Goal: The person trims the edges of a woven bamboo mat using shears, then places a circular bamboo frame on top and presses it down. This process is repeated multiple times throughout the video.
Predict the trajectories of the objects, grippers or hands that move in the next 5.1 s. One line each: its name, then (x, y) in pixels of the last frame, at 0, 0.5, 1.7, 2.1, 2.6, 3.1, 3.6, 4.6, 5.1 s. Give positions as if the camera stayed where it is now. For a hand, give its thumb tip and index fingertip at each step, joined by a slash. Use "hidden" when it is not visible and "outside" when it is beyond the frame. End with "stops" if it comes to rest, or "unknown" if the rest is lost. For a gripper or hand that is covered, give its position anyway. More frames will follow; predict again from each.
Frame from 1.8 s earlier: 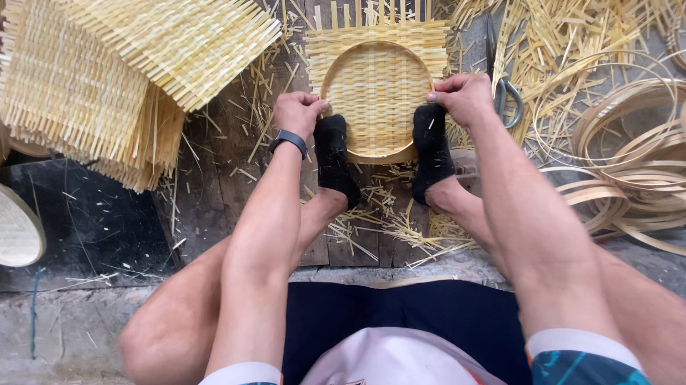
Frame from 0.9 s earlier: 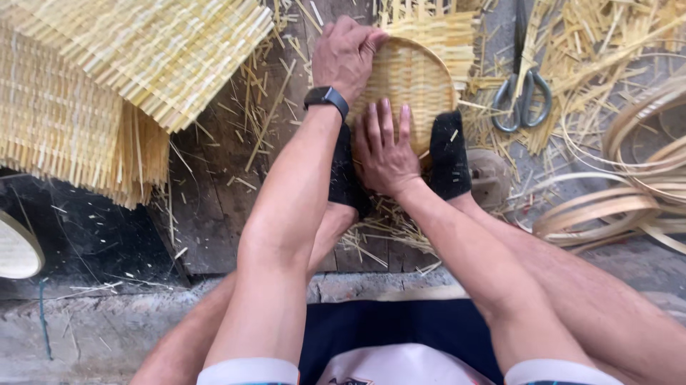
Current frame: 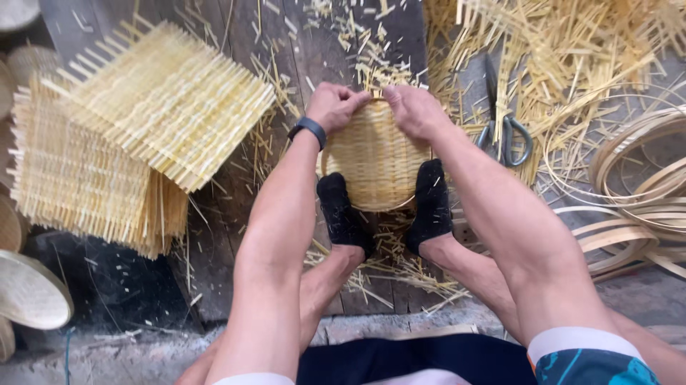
woven bamboo mat: (375, 153) (376, 161) (421, 172) (381, 168) (382, 174) (404, 154) (408, 146) (395, 140) (400, 144)
round wooden mold with block handle: hidden hidden (430, 174) (387, 182) (387, 177) (408, 158) (411, 151) (402, 142) (403, 147)
large metal shears: (499, 118) (499, 118) (499, 118) (499, 118) (499, 118) (499, 118) (499, 118) (526, 146) (469, 141)
left hand: (370, 95)/(360, 104) (326, 140)/(322, 139) (439, 209)/(447, 195) (360, 221)/(366, 211) (315, 179)/(314, 166) (277, 153)/(274, 147) (311, 143)/(307, 133) (424, 160)/(400, 123) (423, 169)/(378, 123)
right hand: (387, 85)/(398, 108) (330, 119)/(352, 115) (528, 174)/(540, 159) (427, 194)/(432, 146) (398, 214)/(349, 181) (387, 191)/(376, 142) (391, 187)/(381, 132) (498, 169)/(503, 168) (477, 155)/(500, 152)

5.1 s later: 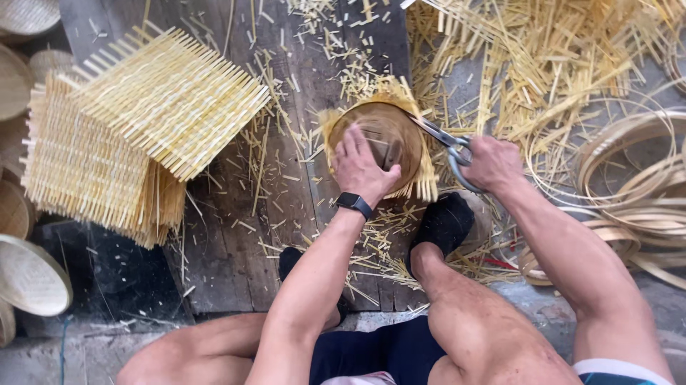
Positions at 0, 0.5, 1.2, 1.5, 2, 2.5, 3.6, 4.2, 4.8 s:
woven bamboo mat: (379, 143) (378, 152) (367, 140) (362, 142) (366, 144) (375, 150) stops
round wooden mold with block handle: (377, 147) (379, 149) (370, 144) (363, 149) (368, 152) (377, 153) (371, 159) stops
large metal shears: (450, 143) (446, 139) (451, 140) (442, 137) (436, 135) stops
left hand: (397, 168)/(352, 122) (390, 179)/(362, 122) (395, 180)/(403, 163) (407, 205)/(414, 177) (404, 205)/(410, 175) (394, 180)/(356, 138) (397, 170)/(338, 140) (386, 186)/(356, 127) (395, 171)/(344, 131)
right hand: (454, 157)/(479, 155) (458, 150)/(477, 148) (456, 155)/(478, 140) (460, 146)/(473, 146) (458, 145)/(471, 145) (446, 147)/(469, 143) (442, 150)/(466, 138) (459, 138)/(468, 140) (466, 136)/(469, 130)

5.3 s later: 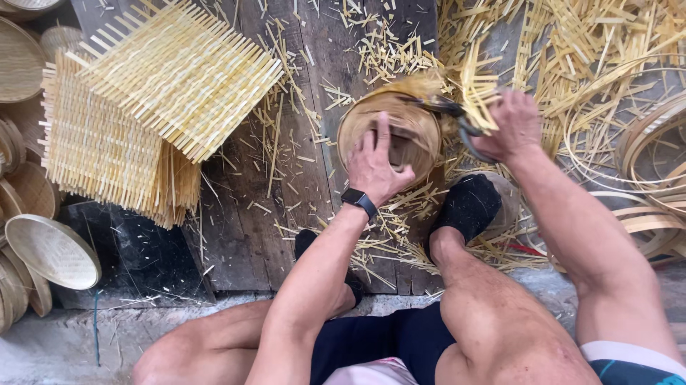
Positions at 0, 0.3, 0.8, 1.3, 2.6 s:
woven bamboo mat: (390, 141) (390, 143) (393, 147) (397, 151) (408, 158)
round wooden mold with block handle: (390, 143) (391, 144) (394, 148) (398, 153) (407, 162)
large metal shears: (452, 110) (461, 110) (456, 111) (525, 78) (517, 88)
left hand: (406, 169)/(382, 110) (394, 176)/(395, 113) (380, 178)/(419, 132) (396, 154)/(410, 119) (363, 148)/(359, 145)
right hand: (470, 119)/(491, 109) (487, 119)/(504, 120) (485, 130)/(500, 113) (508, 110)/(549, 110) (452, 159)/(453, 164)

